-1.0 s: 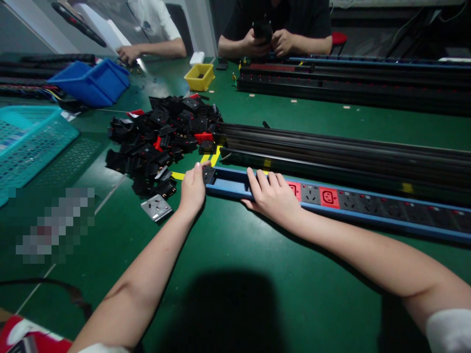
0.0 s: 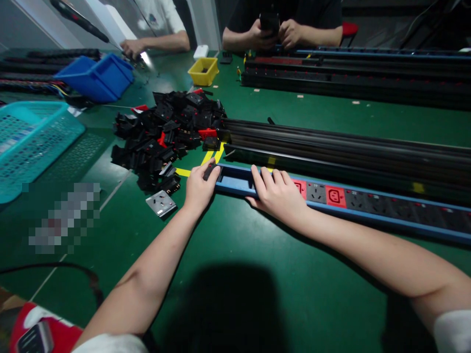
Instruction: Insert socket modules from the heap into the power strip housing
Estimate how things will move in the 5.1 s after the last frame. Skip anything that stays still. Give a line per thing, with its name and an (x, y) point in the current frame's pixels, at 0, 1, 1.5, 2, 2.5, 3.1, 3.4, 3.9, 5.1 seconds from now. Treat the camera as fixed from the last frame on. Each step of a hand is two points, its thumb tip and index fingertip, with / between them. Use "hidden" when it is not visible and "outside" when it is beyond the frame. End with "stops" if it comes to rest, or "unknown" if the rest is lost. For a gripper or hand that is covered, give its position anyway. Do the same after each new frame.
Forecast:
black socket module: (210, 172) (220, 173) (240, 178) (244, 179) (245, 179) (247, 180) (247, 179) (245, 177) (257, 180)
row of red and black socket modules: (336, 196) (336, 196) (336, 196) (336, 196) (336, 196) (336, 196) (336, 196) (335, 196) (352, 200)
left hand: (220, 168)/(216, 161) (226, 172)/(215, 173) (232, 177)/(229, 180) (243, 186)/(237, 173) (243, 185)/(240, 174) (239, 184)/(240, 173) (238, 183)/(240, 173) (214, 160)/(217, 160) (217, 164)/(219, 162)
right hand: (251, 194)/(254, 166) (251, 194)/(255, 166) (250, 194)/(254, 166) (250, 194)/(255, 165) (250, 194)/(254, 166) (250, 195)/(255, 166) (250, 195)/(255, 166) (254, 197)/(233, 184) (253, 198)/(245, 183)

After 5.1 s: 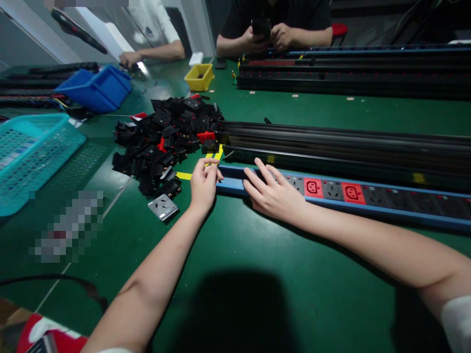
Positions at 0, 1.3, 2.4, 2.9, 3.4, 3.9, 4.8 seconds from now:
black socket module: (163, 207) (163, 207) (163, 207) hidden hidden hidden (206, 173)
left hand: (217, 166)/(218, 163) (192, 152)/(192, 147) (164, 156)/(147, 157) (182, 208)/(182, 167) (176, 194)/(174, 165) (184, 209)/(177, 196) (210, 178)/(205, 172)

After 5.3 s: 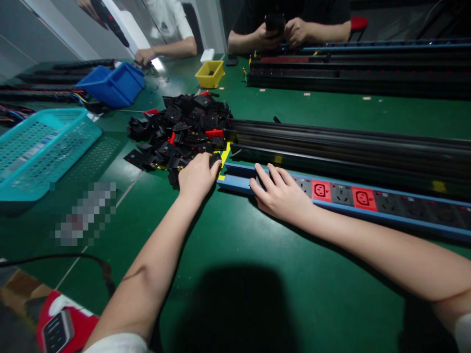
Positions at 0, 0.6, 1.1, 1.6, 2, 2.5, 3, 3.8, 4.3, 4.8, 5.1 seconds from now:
black socket module: (214, 161) (212, 159) (214, 160) (208, 156) (200, 159) (204, 158) (207, 160) (217, 171) (218, 171) (221, 172) (222, 172)
left hand: (220, 162)/(212, 159) (218, 165)/(212, 155) (222, 166)/(210, 160) (217, 162)/(202, 144) (213, 158)/(196, 141) (219, 160)/(204, 142) (208, 155)/(206, 146) (213, 160)/(218, 162) (213, 160)/(217, 162) (216, 162)/(222, 160) (215, 162)/(222, 160)

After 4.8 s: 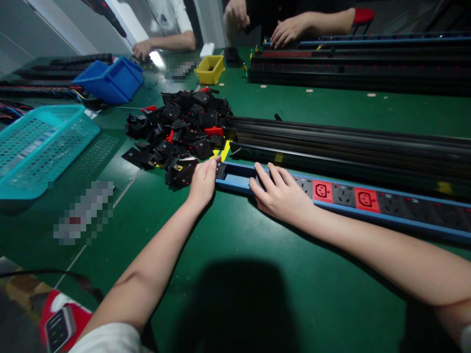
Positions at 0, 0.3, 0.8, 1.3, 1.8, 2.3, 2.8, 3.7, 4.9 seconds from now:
black socket module: (220, 171) (221, 171) (222, 171) (229, 173) (228, 173) (246, 176) (245, 176) (249, 177) (258, 177)
left hand: (215, 160)/(222, 158) (214, 161)/(221, 159) (218, 163)/(222, 158) (225, 168)/(222, 164) (230, 170)/(220, 171) (246, 192)/(238, 175) (246, 196)/(242, 170) (246, 194)/(241, 183) (232, 172)/(228, 172)

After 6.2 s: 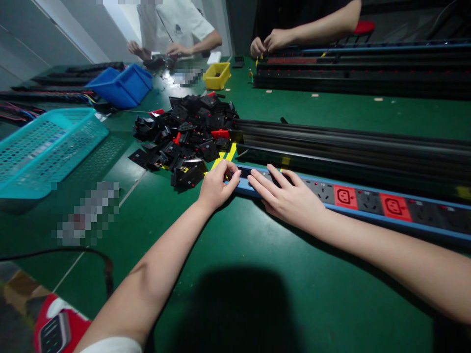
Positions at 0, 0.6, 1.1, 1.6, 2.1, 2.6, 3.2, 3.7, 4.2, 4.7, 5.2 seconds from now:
black socket module: hidden hidden hidden (216, 152) (219, 153) (222, 154) (225, 158) (222, 158) (221, 163) (221, 172) (221, 170)
row of red and black socket modules: (395, 207) (409, 210) stops
left hand: (239, 173)/(235, 175) (227, 161)/(224, 164) (217, 156)/(210, 140) (224, 158)/(215, 146) (224, 162)/(218, 149) (222, 162)/(224, 153) (229, 167)/(224, 157) (225, 160)/(221, 151) (213, 155)/(217, 148) (217, 159)/(221, 162) (211, 155)/(224, 161)
right hand: (267, 198)/(249, 179) (266, 199)/(258, 181) stops

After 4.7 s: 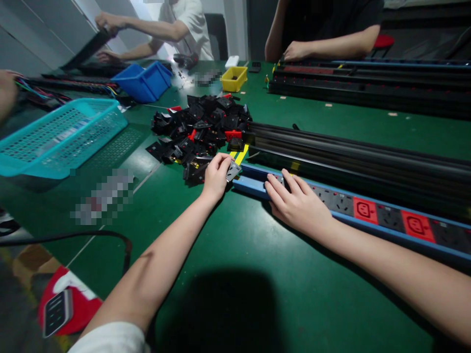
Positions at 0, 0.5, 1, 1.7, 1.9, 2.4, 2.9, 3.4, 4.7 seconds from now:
black socket module: (232, 171) (232, 169) (234, 169) (234, 170) (235, 170) (234, 171) (235, 170) (236, 170) (246, 175)
left hand: (230, 158)/(233, 162) (224, 153)/(236, 161) (227, 156)/(233, 162) (228, 158)/(234, 163) (228, 157)/(234, 163) (226, 156)/(235, 162) (226, 156)/(237, 158) (227, 157)/(236, 158) (242, 166)/(236, 173)

